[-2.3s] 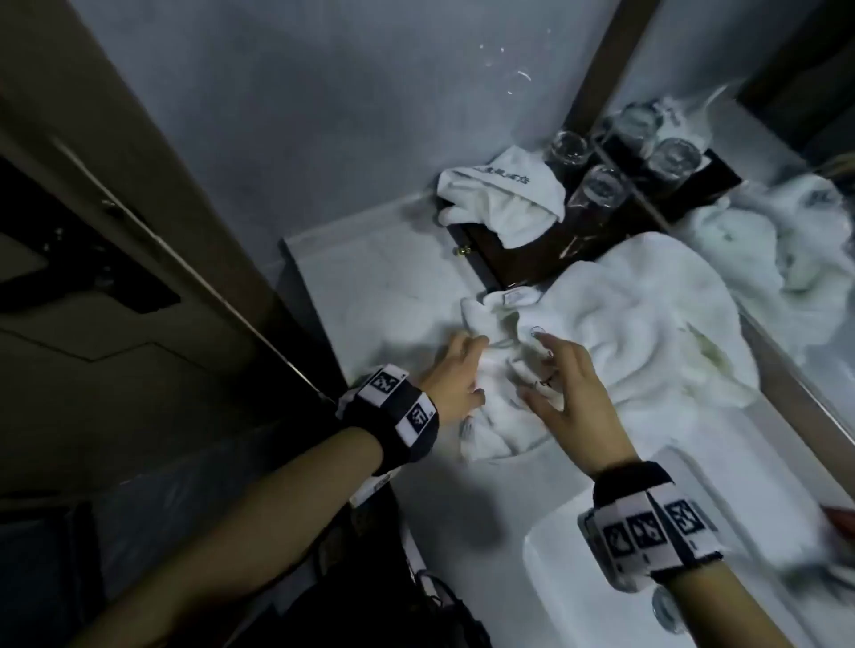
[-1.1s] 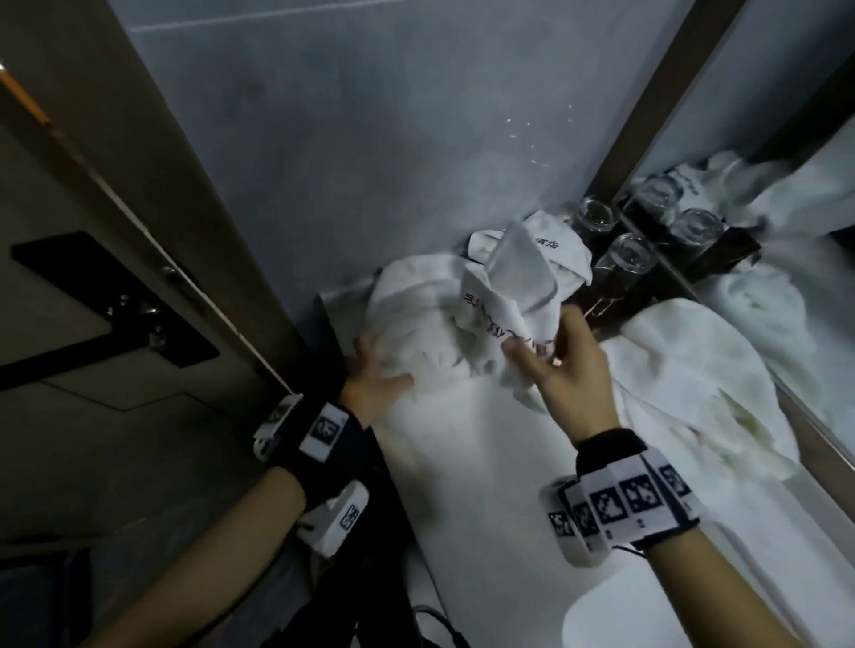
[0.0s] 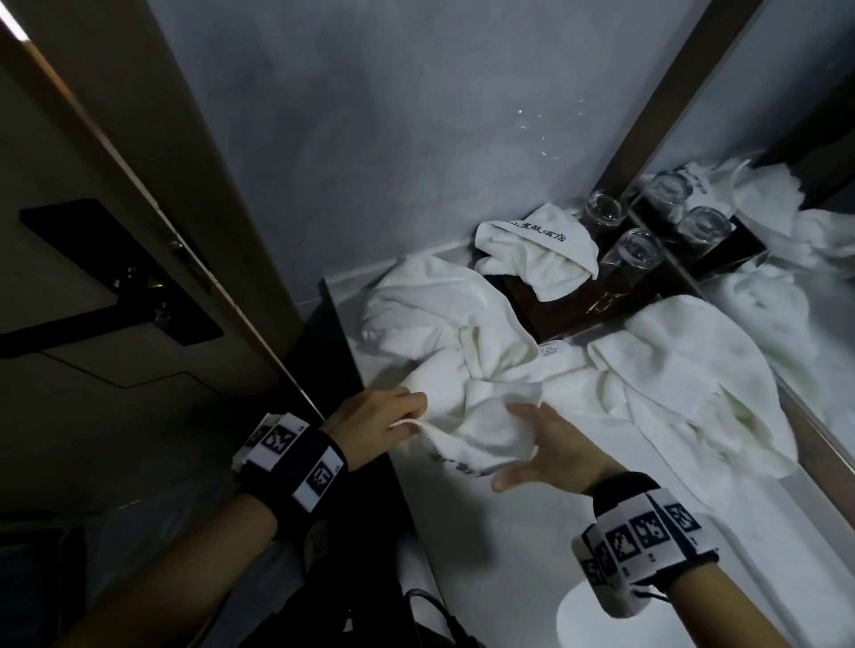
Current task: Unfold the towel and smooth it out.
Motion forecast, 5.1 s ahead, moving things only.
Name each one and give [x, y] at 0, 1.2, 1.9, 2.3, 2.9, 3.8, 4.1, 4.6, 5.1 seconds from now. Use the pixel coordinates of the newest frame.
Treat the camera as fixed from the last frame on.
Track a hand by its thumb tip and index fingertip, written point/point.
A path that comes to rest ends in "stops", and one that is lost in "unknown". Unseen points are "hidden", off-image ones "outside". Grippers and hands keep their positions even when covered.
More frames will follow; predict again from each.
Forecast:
white hand towel with red lettering and round logo: [457, 361] [451, 394] [437, 396] [444, 423] [440, 407] [471, 381] [483, 386] [471, 366] [476, 377]
left hand: [422, 426]/[410, 420] [365, 429]/[353, 427] [381, 448]/[392, 418] [371, 439]/[371, 426] [402, 438]/[385, 425] [425, 370]/[422, 378] [389, 416]/[377, 384] [392, 326]/[397, 325] [427, 373]/[421, 387]
right hand: [491, 482]/[501, 411] [545, 485]/[540, 459] [507, 460]/[510, 439] [489, 450]/[500, 472] [484, 364]/[495, 361] [453, 416]/[446, 412] [549, 377]/[552, 377] [447, 452]/[440, 400] [518, 379]/[520, 367]

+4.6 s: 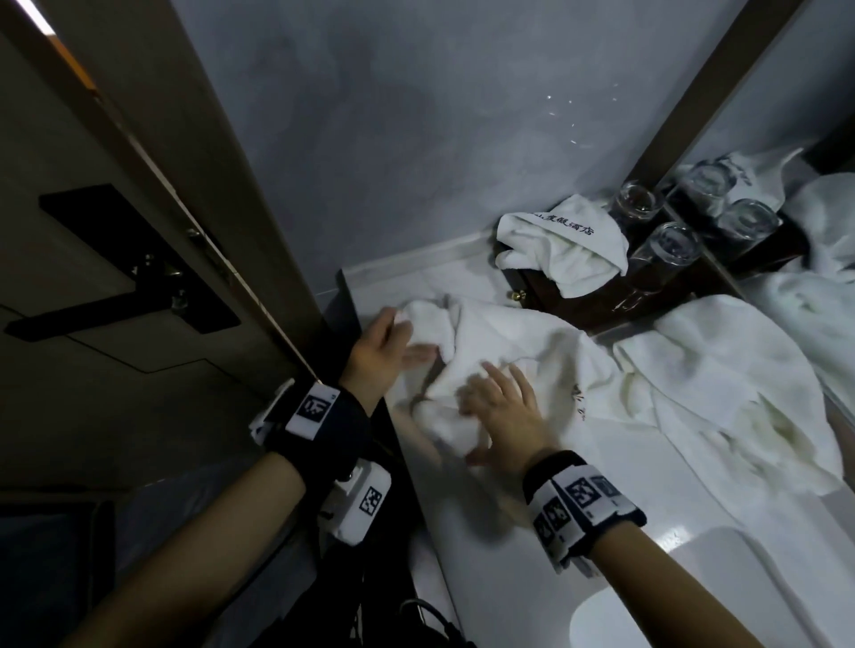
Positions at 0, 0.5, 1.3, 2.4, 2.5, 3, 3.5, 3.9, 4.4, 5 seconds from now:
white hand towel with red lettering and round logo: [488, 363] [492, 376] [475, 383] [472, 334] [471, 335] [455, 368] [435, 334] [431, 331] [445, 282] [472, 276]
left hand: [407, 320]/[412, 319] [442, 369]/[435, 383] [431, 356]/[425, 328] [405, 358]/[357, 278] [390, 354]/[351, 284] [334, 320]/[326, 273] [296, 277]/[303, 249] [266, 273]/[253, 242] [241, 236]/[240, 198] [427, 195]/[432, 182]
right hand: [460, 451]/[455, 397] [537, 380]/[540, 367] [534, 370]/[507, 353] [557, 317]/[537, 305] [568, 289]/[556, 299] [530, 392]/[585, 383] [598, 285]/[633, 294] [629, 262]/[624, 252] [615, 313]/[657, 194] [511, 239]/[514, 192]

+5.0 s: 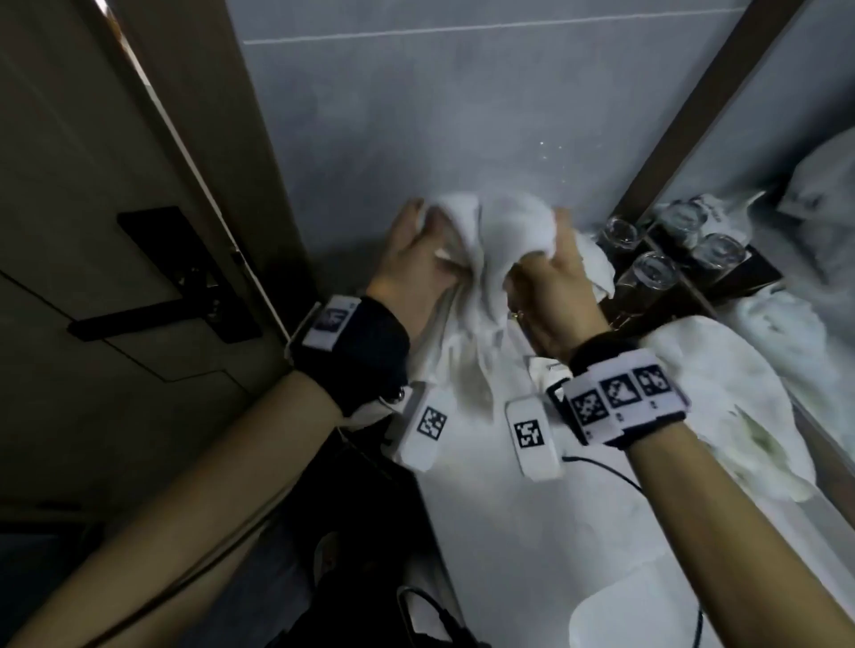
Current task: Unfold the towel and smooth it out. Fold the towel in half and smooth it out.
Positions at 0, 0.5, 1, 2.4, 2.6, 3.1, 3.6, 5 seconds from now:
white hand towel with red lettering and round logo: [481, 287] [476, 376] [488, 440] [486, 419] [480, 422] [467, 385] [469, 373] [483, 393]
left hand: [445, 219]/[449, 209] [467, 448]/[469, 434] [424, 398]/[431, 387] [445, 368]/[441, 355] [451, 376]/[448, 356] [409, 321]/[412, 306] [446, 298]/[448, 287] [428, 442]/[466, 379]
right hand: [514, 256]/[517, 218] [541, 449]/[540, 438] [524, 401]/[529, 384] [562, 355]/[561, 338] [471, 312]/[472, 290] [478, 294]/[498, 281] [506, 294]/[492, 285] [558, 384]/[577, 370]

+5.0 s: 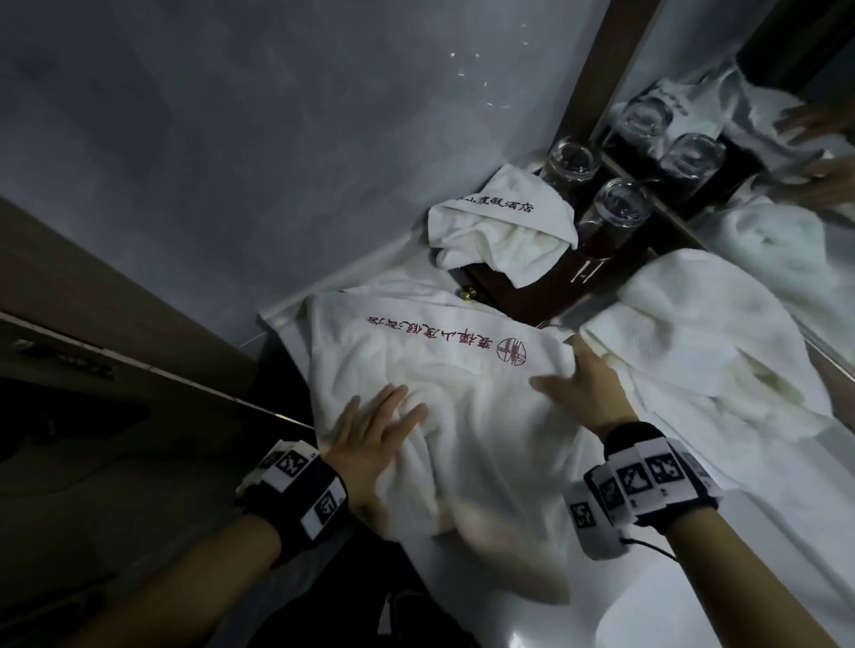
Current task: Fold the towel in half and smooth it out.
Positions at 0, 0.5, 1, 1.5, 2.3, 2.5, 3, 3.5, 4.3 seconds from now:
white hand towel with red lettering and round logo: [448, 408] [444, 420] [440, 397] [451, 426] [451, 442] [452, 450] [476, 442] [467, 455] [449, 436]
left hand: [397, 479]/[423, 396] [451, 398]/[457, 331] [497, 424]/[503, 417] [437, 354]/[445, 355] [469, 358]/[463, 361] [473, 361]/[463, 356] [448, 362]/[435, 362] [471, 364]/[472, 362] [379, 327]/[376, 301]
right hand: [533, 376]/[551, 351] [473, 427]/[494, 410] [485, 367]/[470, 381] [536, 352]/[552, 319] [504, 358]/[486, 358] [483, 361]/[482, 365] [607, 306]/[610, 314] [463, 375]/[468, 326] [502, 342]/[520, 333]

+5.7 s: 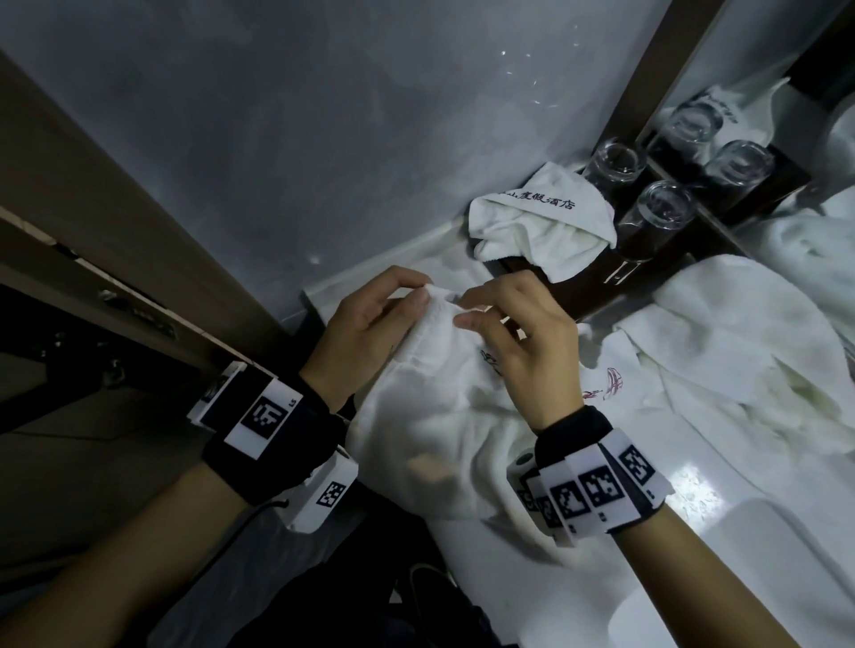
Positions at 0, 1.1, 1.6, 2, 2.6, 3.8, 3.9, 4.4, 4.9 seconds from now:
white hand towel with red lettering and round logo: [461, 421] [471, 396] [473, 385] [480, 403] [486, 421] [519, 412] [519, 415] [525, 432] [519, 430]
left hand: [424, 287]/[437, 295] [364, 274]/[364, 245] [420, 521]/[439, 449] [430, 502]/[436, 496] [418, 514]/[457, 457] [561, 362]/[572, 291] [566, 357]/[570, 308] [583, 318]/[551, 329] [575, 322]/[565, 332]
right hand: [462, 308]/[458, 304] [551, 340]/[553, 333] [483, 473]/[483, 459] [531, 540]/[496, 492] [553, 479]/[536, 462] [584, 360]/[601, 352] [594, 366]/[621, 368] [599, 356]/[610, 358] [623, 343]/[621, 345]

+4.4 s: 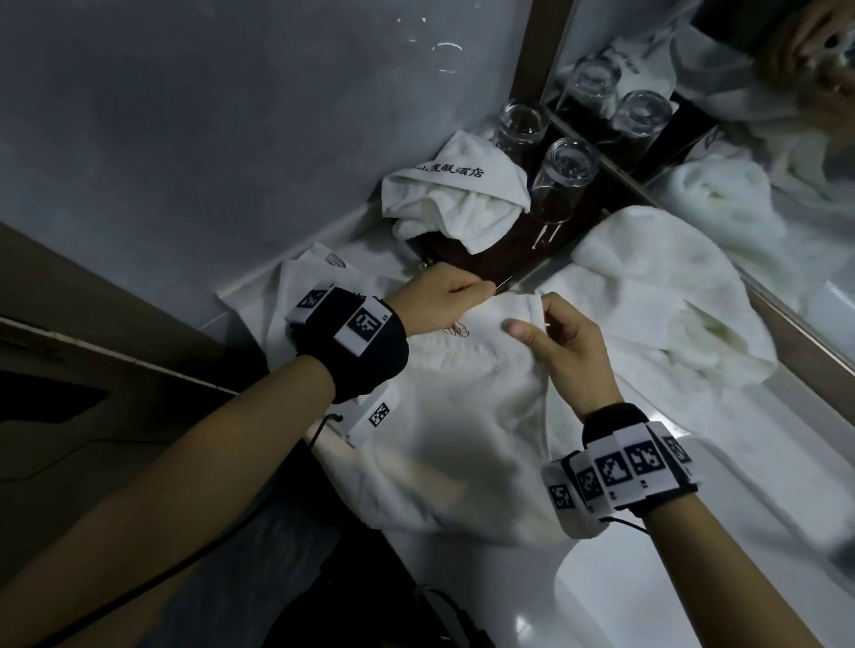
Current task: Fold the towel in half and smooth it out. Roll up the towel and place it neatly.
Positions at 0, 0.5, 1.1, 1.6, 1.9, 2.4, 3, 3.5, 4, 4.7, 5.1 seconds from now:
white hand towel with red lettering and round logo: [441, 408] [437, 407] [438, 416] [433, 401] [430, 398] [427, 405] [390, 295] [410, 373] [413, 472] [428, 437] [424, 433]
left hand: [490, 286]/[456, 301] [481, 290]/[476, 302] [428, 324]/[423, 309] [370, 279]/[351, 280] [311, 269]/[301, 274] [307, 309]/[315, 276] [175, 137]/[201, 144] [210, 402]/[228, 397] [256, 467]/[273, 473] [372, 421]/[379, 371] [420, 456]/[416, 386]
right hand: [504, 322]/[513, 323] [525, 306]/[524, 308] [568, 300]/[552, 294] [551, 336]/[549, 272] [572, 328]/[562, 262] [511, 326]/[533, 332] [536, 206]/[529, 195] [591, 330]/[569, 338] [533, 457]/[518, 449] [498, 400]/[528, 375] [517, 399]/[535, 398]

